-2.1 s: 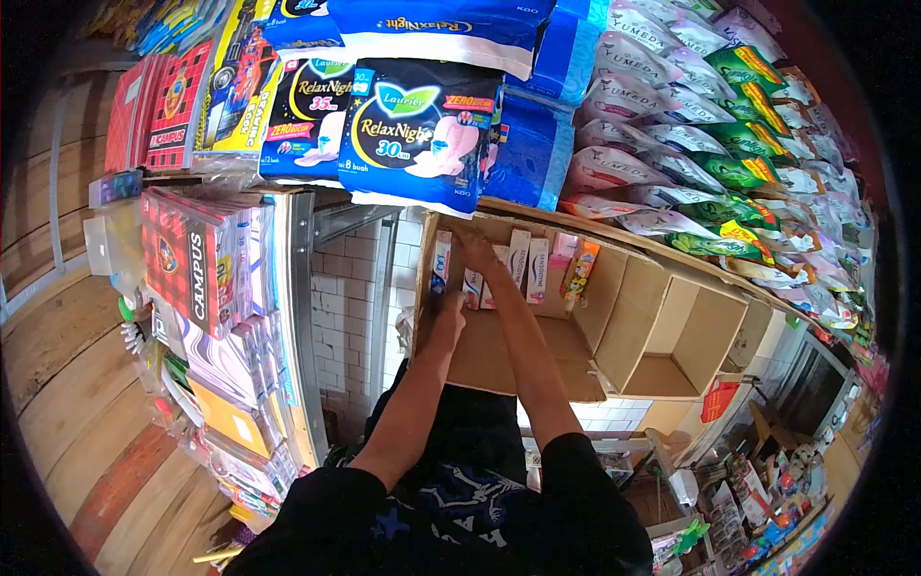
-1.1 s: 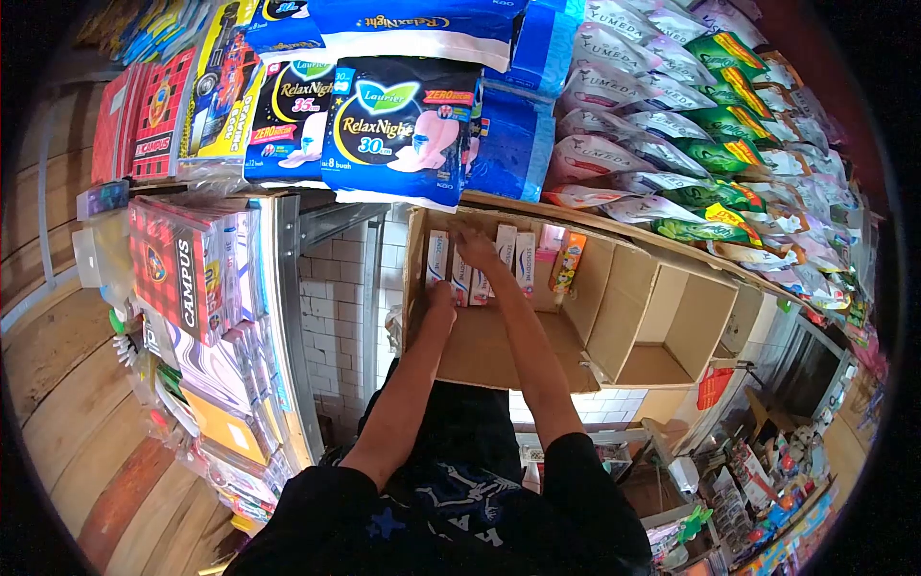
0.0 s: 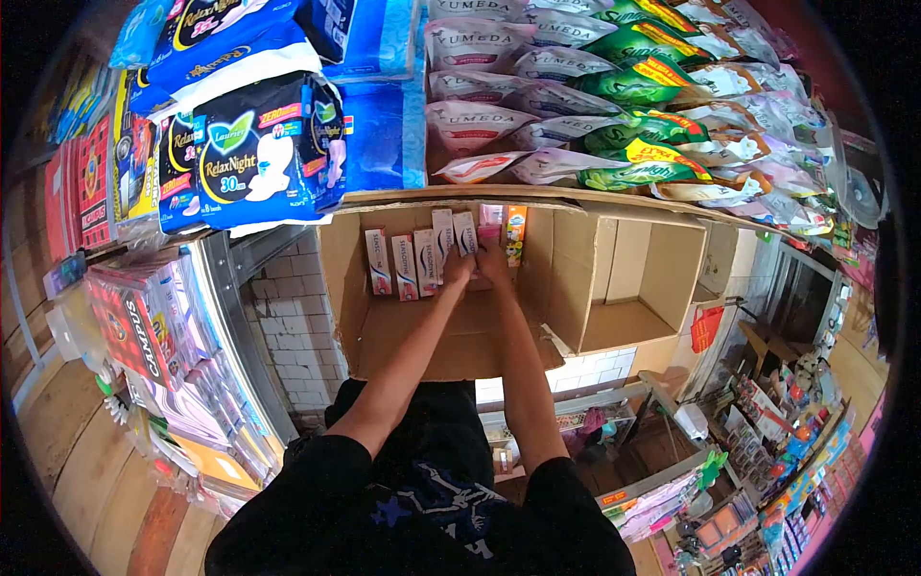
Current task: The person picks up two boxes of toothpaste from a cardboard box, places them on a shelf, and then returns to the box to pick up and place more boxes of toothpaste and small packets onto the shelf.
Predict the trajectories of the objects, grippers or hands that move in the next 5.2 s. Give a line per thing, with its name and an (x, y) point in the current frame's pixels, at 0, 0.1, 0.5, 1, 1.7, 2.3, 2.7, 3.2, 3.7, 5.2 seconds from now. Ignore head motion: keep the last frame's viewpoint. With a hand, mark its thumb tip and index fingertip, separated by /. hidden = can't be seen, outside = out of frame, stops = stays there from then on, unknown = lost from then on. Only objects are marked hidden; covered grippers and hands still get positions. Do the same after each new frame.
white Sensodyne toothpaste box: (466, 238) (466, 238) (470, 240) (440, 246) (407, 254) (407, 256) (406, 259) (409, 260) (405, 280) (352, 471)
white Sensodyne toothpaste box: (445, 236) (445, 236) (445, 236) (444, 236) (443, 236) (443, 237) (448, 240) (450, 245) (442, 264) (365, 450)
left hand: (469, 250)/(466, 240) (474, 251)/(463, 242) (481, 257)/(471, 245) (447, 250)/(439, 243) (408, 259)/(408, 249) (409, 261)/(408, 251) (408, 264)/(408, 253) (410, 264)/(406, 254) (406, 281)/(406, 272) (357, 479)/(347, 452)
right hand: (476, 247)/(471, 238) (477, 251)/(471, 240) (477, 256)/(480, 240) (450, 265)/(451, 239) (433, 262)/(459, 242) (436, 265)/(458, 241) (441, 264)/(464, 243) (445, 256)/(465, 246) (446, 286)/(445, 275) (398, 467)/(376, 435)

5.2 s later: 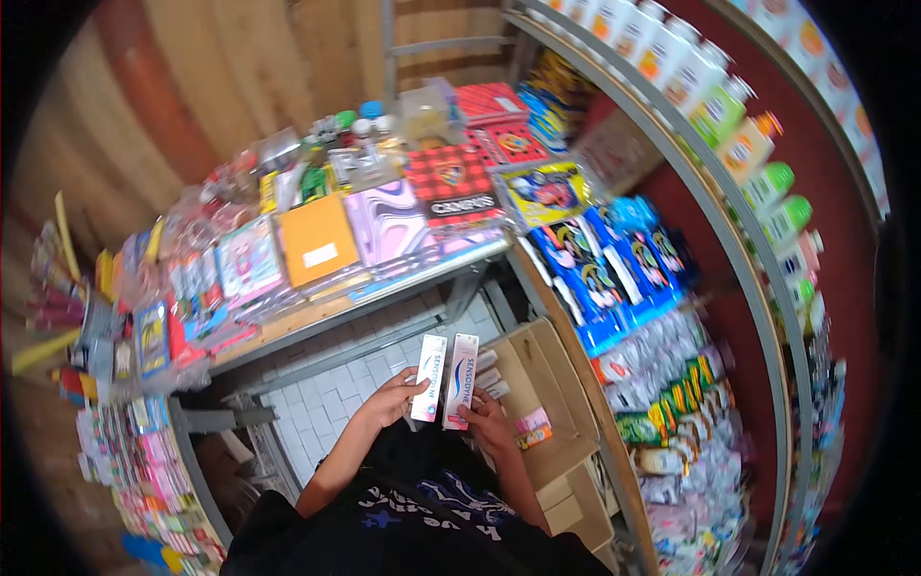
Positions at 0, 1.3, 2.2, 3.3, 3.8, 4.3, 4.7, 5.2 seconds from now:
white Sensodyne toothpaste box: (429, 377) (184, 462) (147, 489) (134, 498) (133, 499) (131, 499) (116, 490) (112, 482)
white Sensodyne toothpaste box: (460, 382) (186, 437) (127, 463) (109, 464) (104, 462) stops
left hand: (427, 382)/(429, 372) (176, 467)/(181, 461) (141, 494)/(144, 491) (128, 502)/(131, 498) (128, 503)/(129, 499) (127, 503)/(128, 500) (120, 496)/(121, 492) (117, 492)/(118, 489)
right hand: (461, 408)/(465, 387) (185, 446)/(182, 437) (119, 464)/(118, 461) (112, 468)/(101, 466) (107, 465)/(98, 464) (103, 469)/(94, 467) (116, 491)/(104, 489) (118, 483)/(104, 482)

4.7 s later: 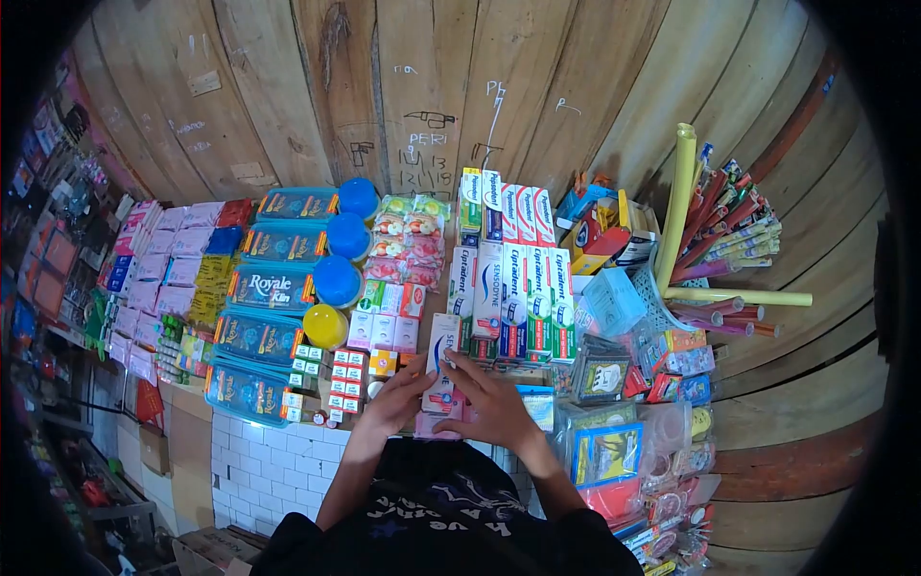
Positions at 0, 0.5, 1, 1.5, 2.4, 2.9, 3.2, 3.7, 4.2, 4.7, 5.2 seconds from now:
white Sensodyne toothpaste box: (442, 361) (457, 343) (462, 300) (463, 283) (475, 280) (475, 280) (475, 280) (475, 280) (475, 280) hidden hidden
left hand: (431, 374)/(437, 352) (439, 369)/(443, 343) (437, 365)/(439, 342) (444, 357)/(448, 332) (324, 479)/(339, 485) (344, 476)/(359, 484) (338, 454)/(346, 465) (376, 452)/(373, 459) (404, 498)/(394, 494) (455, 543)/(449, 533) outside
right hand: (442, 418)/(449, 367) (455, 395)/(460, 351) (460, 350)/(465, 320) (460, 329)/(467, 304) (449, 452)/(441, 439) (414, 488)/(416, 481) (399, 487)/(404, 484) (430, 521)/(428, 524) (402, 567)/(396, 569) outside/(379, 574) outside

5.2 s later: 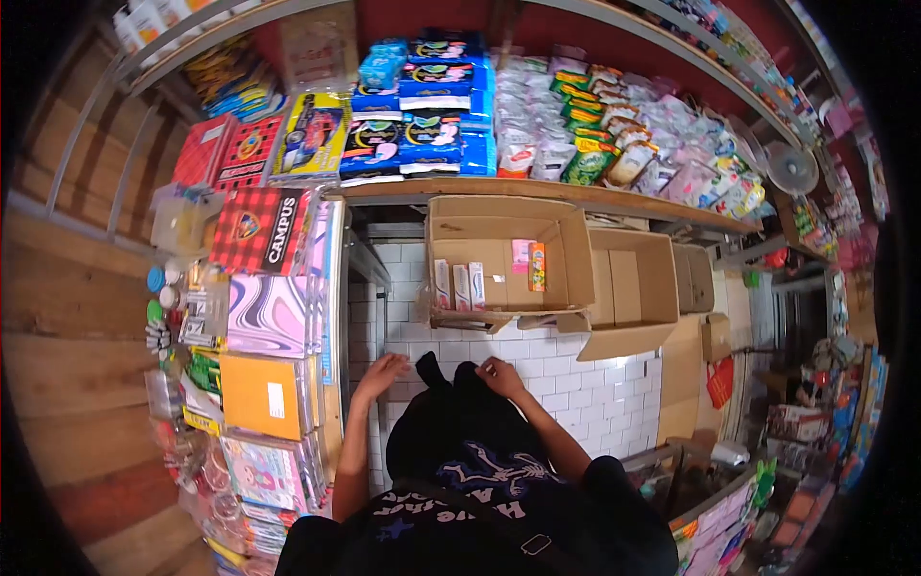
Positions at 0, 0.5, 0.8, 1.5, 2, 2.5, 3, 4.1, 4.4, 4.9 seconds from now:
white Sensodyne toothpaste box: (476, 285) (476, 285) (476, 285) (476, 287) (477, 284) (481, 263) (466, 246) (442, 248) stops
white Sensodyne toothpaste box: (462, 287) (462, 287) (462, 287) (462, 287) (462, 287) (462, 287) hidden (462, 286) (462, 285) (476, 268)
left hand: (403, 359)/(407, 362) (458, 281)/(457, 289) (459, 264)/(460, 271) (454, 260)/(459, 265) (453, 262)/(458, 266) (459, 259)/(463, 266) (464, 254)/(458, 253) (445, 259)/(442, 249) stops
right hand: (477, 370)/(484, 371) (484, 271)/(489, 271) (476, 283)/(483, 283) (468, 298)/(484, 293) (470, 293)/(486, 283) (480, 269)/(482, 271) (476, 261)/(472, 249) (452, 288)/(469, 276) (449, 291)/(469, 283) (471, 270)/(473, 276)

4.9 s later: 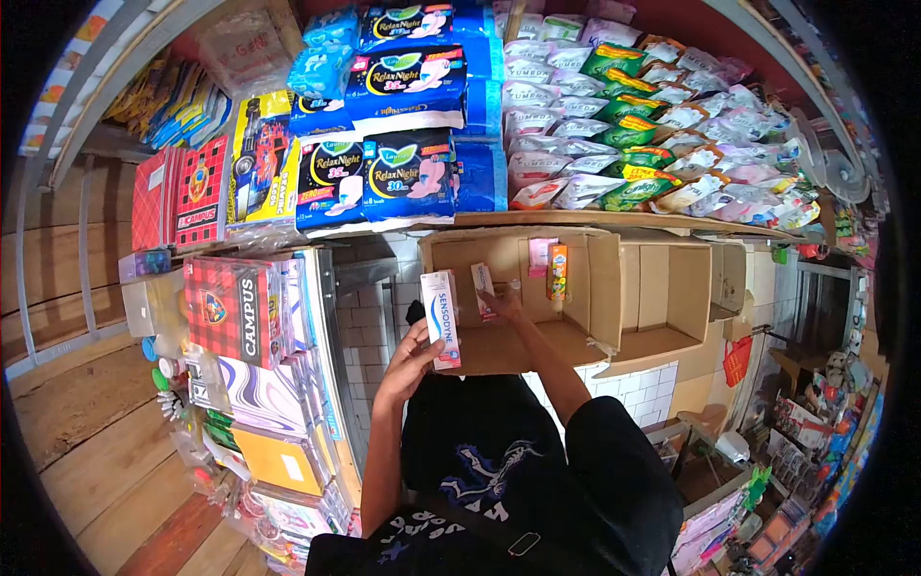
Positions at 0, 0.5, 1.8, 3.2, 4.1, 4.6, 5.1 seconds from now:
white Sensodyne toothpaste box: (440, 320) (431, 327) (387, 469) outside outside stops
white Sensodyne toothpaste box: (485, 291) (476, 308) (415, 426) outside outside outside outside
left hand: (442, 342)/(441, 319) (429, 345)/(431, 322) (409, 464)/(394, 441) outside outside stops
right hand: (479, 293)/(482, 295) (482, 319)/(478, 306) (438, 429)/(419, 408) outside outside outside outside

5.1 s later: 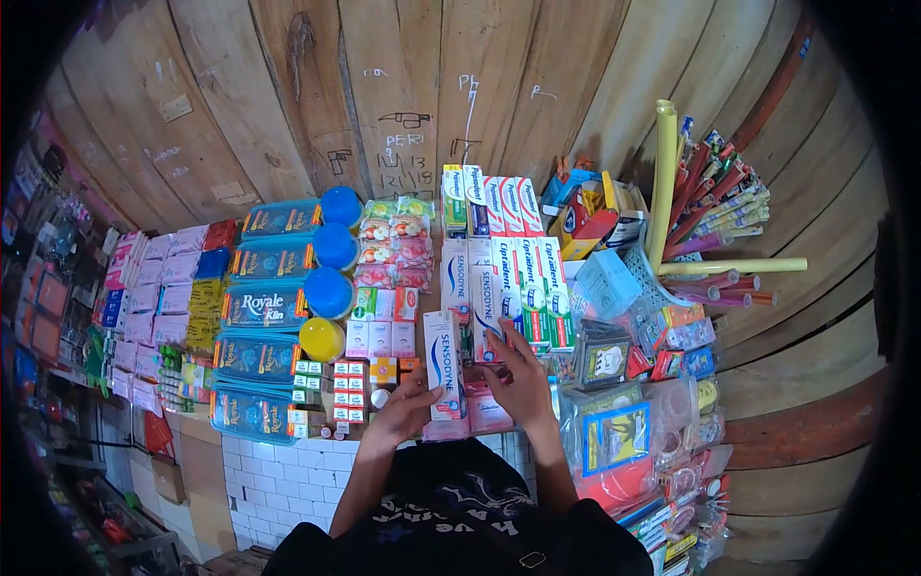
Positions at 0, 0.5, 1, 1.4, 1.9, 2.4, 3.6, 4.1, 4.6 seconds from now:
white Sensodyne toothpaste box: (443, 364) (434, 361) (433, 357) (448, 348) (455, 335) (456, 292) (456, 274) stops
white Sensodyne toothpaste box: (488, 314) (486, 285) (485, 274) stops
left hand: (439, 389)/(442, 360) (432, 387)/(431, 358) (429, 385)/(427, 357) (439, 374)/(442, 350) (437, 363)/(444, 346) (432, 361)/(440, 336) (437, 416)/(456, 413) (432, 483)/(434, 466) (402, 475)/(397, 464)
right hand: (487, 372)/(492, 334) (486, 337)/(492, 302) (482, 325)/(489, 292) (454, 405)/(453, 358) (452, 390)/(456, 342) (454, 346)/(457, 311) (452, 381)/(449, 363) (430, 485)/(449, 476) (430, 466)/(446, 473)

